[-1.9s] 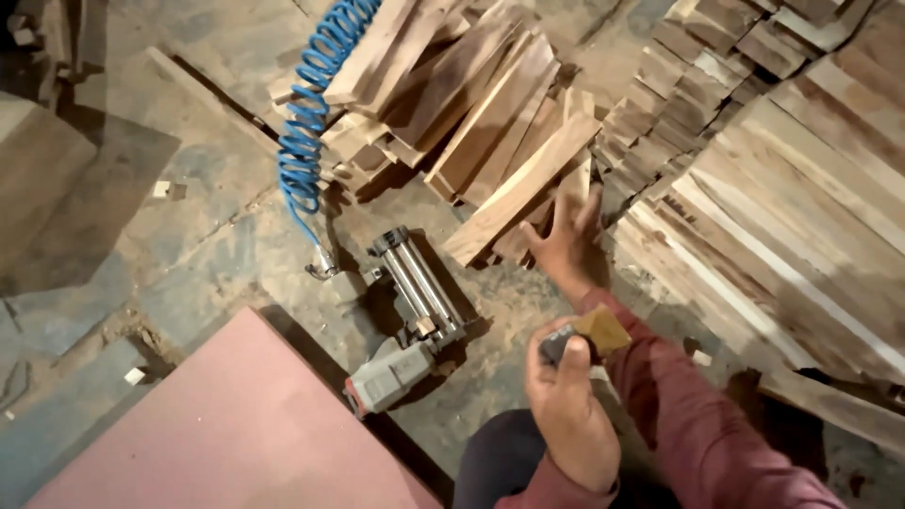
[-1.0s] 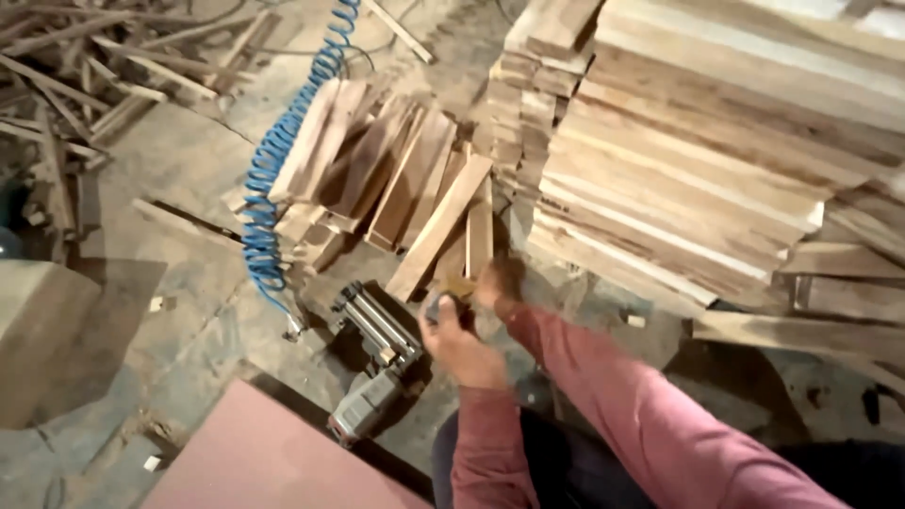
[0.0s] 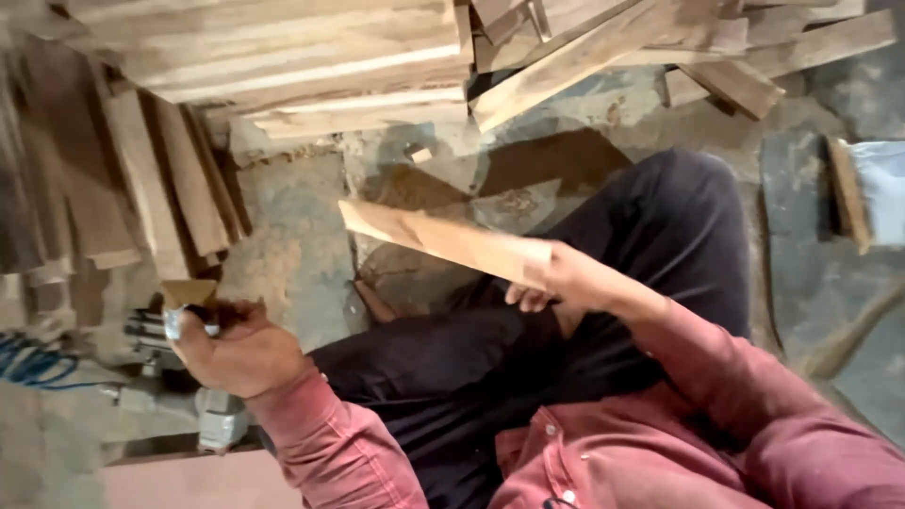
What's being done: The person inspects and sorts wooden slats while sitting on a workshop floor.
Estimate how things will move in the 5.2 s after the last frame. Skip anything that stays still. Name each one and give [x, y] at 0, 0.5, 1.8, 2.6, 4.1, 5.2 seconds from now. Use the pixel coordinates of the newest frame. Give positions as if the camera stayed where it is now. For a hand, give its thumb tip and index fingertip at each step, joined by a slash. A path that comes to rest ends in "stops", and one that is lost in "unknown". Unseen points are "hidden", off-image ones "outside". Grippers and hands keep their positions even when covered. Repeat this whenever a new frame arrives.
small yellow-bladed putty scraper: [188, 304] [199, 295] [392, 229] [401, 225] [458, 219] [327, 243]
pale wooden slat with a knot: [450, 245] [444, 252] [501, 160] [535, 168] [569, 170] hidden
left hand: [179, 318]/[180, 296] [193, 308]/[189, 300] [403, 241]/[398, 217] [397, 218]/[397, 214] [462, 220]/[454, 216] [328, 239]/[324, 237]
right hand: [531, 246]/[505, 262] [515, 273]/[503, 231] [507, 251]/[494, 209] [507, 256]/[495, 215] [517, 250]/[513, 228] [750, 208]/[699, 170]

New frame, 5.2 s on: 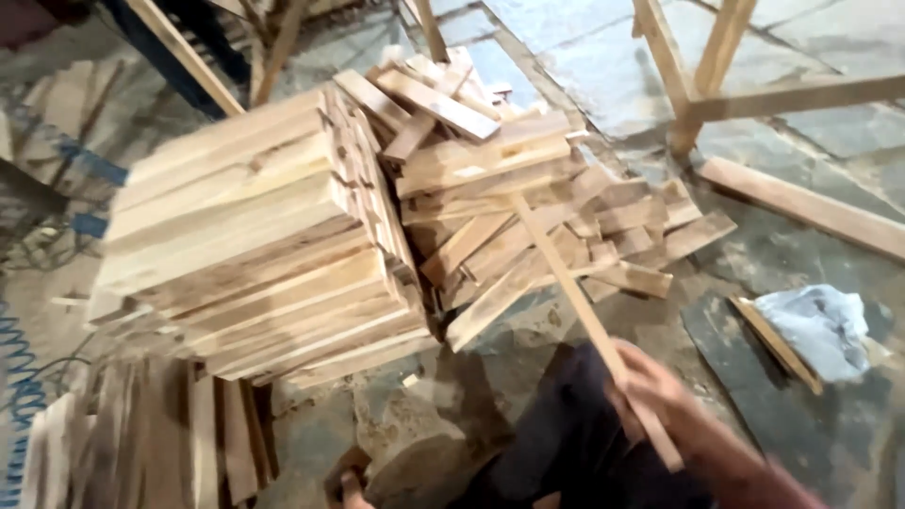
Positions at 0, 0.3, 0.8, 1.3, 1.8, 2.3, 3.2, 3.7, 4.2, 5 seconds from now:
small yellow-bladed putty scraper: [348, 471] [361, 482] outside outside outside outside [236, 502] hidden hidden outside
pale wooden slat with a knot: [594, 329] [453, 93] hidden hidden hidden hidden hidden hidden hidden hidden
light tan wooden slat: [204, 441] [204, 441] [204, 441] [215, 441] [281, 440] [395, 437] [416, 418] [549, 354] [457, 137] hidden
left hand: [348, 467]/[347, 466] [353, 481]/[361, 482] outside outside outside outside outside/[235, 488] unknown
right hand: [619, 373]/[591, 351] [499, 111]/[476, 138] [358, 476]/[362, 467] outside [303, 476]/[297, 430] [484, 389]/[461, 399] [494, 397]/[476, 408] [672, 321]/[642, 324] [509, 215]/[503, 223] outside/[211, 498]

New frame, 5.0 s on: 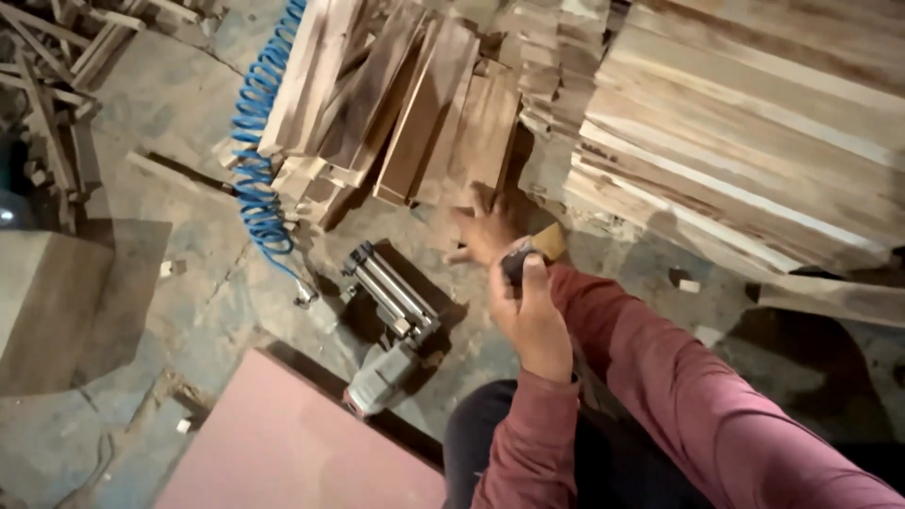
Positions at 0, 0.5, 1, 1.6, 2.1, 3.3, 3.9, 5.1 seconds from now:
small yellow-bladed putty scraper: [534, 252] [407, 265] [470, 274] [504, 264] [611, 286] [713, 371] [689, 358] [564, 301]
wooden slat with brown bands: [488, 141] [514, 241] [662, 367] [627, 348] [716, 377] [731, 371] [738, 371] [820, 381]
left hand: [528, 258]/[527, 243] [405, 274]/[404, 266] [471, 283]/[458, 272] [498, 264]/[490, 250] [603, 286]/[602, 279] [704, 365]/[710, 354] [686, 350]/[685, 346] [558, 305]/[553, 290]
right hand: [446, 261]/[444, 205] [560, 357]/[552, 327] [784, 444]/[738, 422] [699, 399]/[713, 353] [809, 407]/[774, 386] [785, 400]/[750, 378] [837, 386]/[759, 378] outside/[897, 378]

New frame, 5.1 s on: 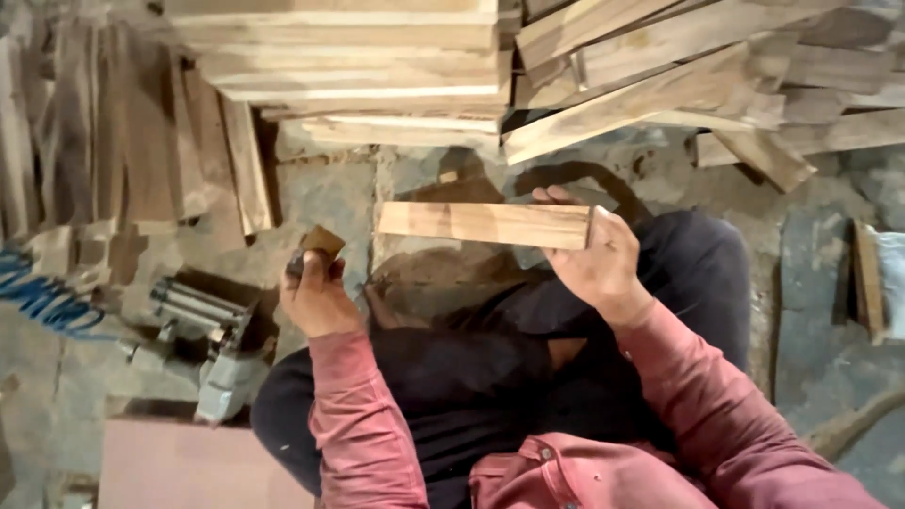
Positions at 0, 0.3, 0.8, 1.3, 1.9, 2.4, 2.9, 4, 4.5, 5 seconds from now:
small yellow-bladed putty scraper: [317, 249] [322, 247] [325, 238] [324, 257] [320, 310] [238, 274] [231, 286] [193, 328] [300, 266] [311, 258]
wooden slat with brown bands: [484, 223] [485, 229] [693, 249] outside hidden hidden hidden hidden hidden hidden
pale wooden slat with dark grain: [247, 167] [247, 167] [247, 167] [247, 167] [247, 167] [247, 167] [218, 142] [451, 258] [452, 266] [444, 267]
left hand: [309, 256]/[302, 245] [316, 248]/[313, 239] [317, 234]/[320, 227] unknown
right hand: [602, 205]/[554, 190] [567, 221]/[546, 221] [820, 314]/[771, 280] outside [311, 263]/[308, 242] [269, 243]/[236, 181] [254, 230]/[212, 162] [489, 255]/[467, 252] [519, 248]/[490, 262] [505, 265]/[483, 269]

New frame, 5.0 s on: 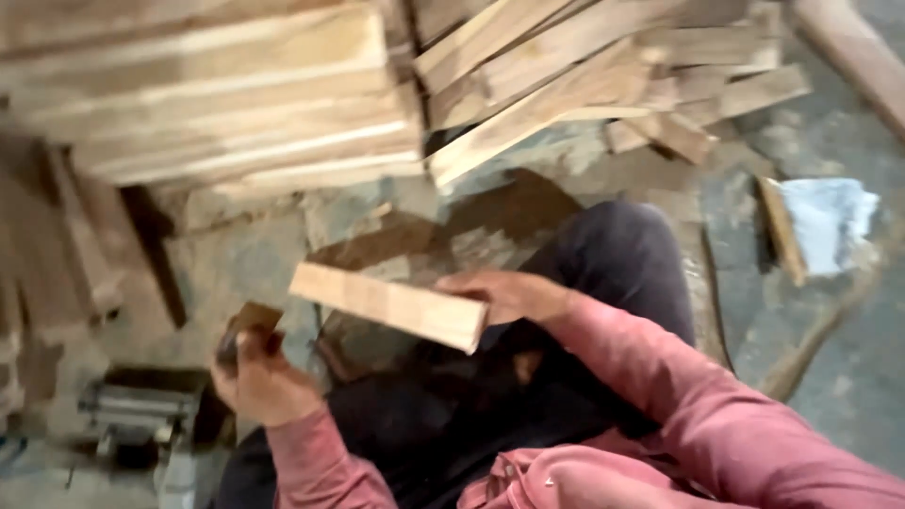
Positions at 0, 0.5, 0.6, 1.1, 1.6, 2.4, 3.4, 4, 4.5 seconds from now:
small yellow-bladed putty scraper: [250, 328] [240, 342] [240, 341] [251, 330] [269, 322] [298, 347] [113, 457] [274, 340] [341, 291]
pale wooden slat with dark grain: [389, 305] [433, 268] [432, 257] [412, 292] [591, 158] hidden [569, 132] stops
reddish-brown wooden slat: [141, 254] [141, 254] [141, 254] [141, 254] [141, 254] [141, 254] [335, 285] [413, 315] [423, 295]
left hand: [245, 333]/[234, 327] [229, 353]/[216, 342] [231, 353]/[220, 339] [245, 340]/[232, 335] [262, 326]/[252, 315] [294, 349]/[288, 328] [101, 479]/[97, 457] [266, 344]/[257, 332] [346, 292]/[338, 284]
right hand: [446, 291]/[428, 297] [471, 288]/[443, 302] [476, 269]/[446, 282] [441, 317]/[439, 316] [592, 206]/[589, 187] [319, 324]/[311, 300] [410, 286]/[397, 270] [490, 338]/[458, 295] [489, 279]/[477, 269]

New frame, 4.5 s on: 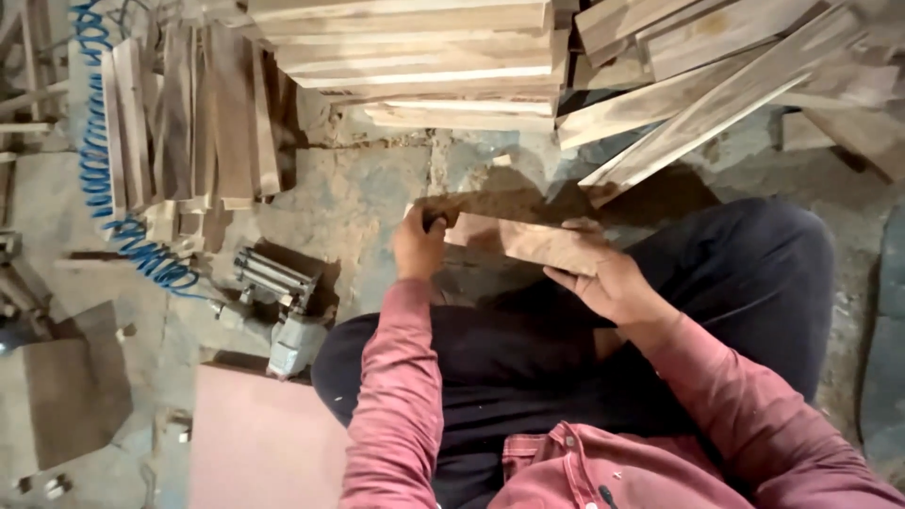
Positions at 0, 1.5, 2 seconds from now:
small yellow-bladed putty scraper: [436, 216] [459, 203] [429, 212]
left hand: [440, 218]/[434, 210] [463, 214]/[453, 200] [449, 217]/[437, 206]

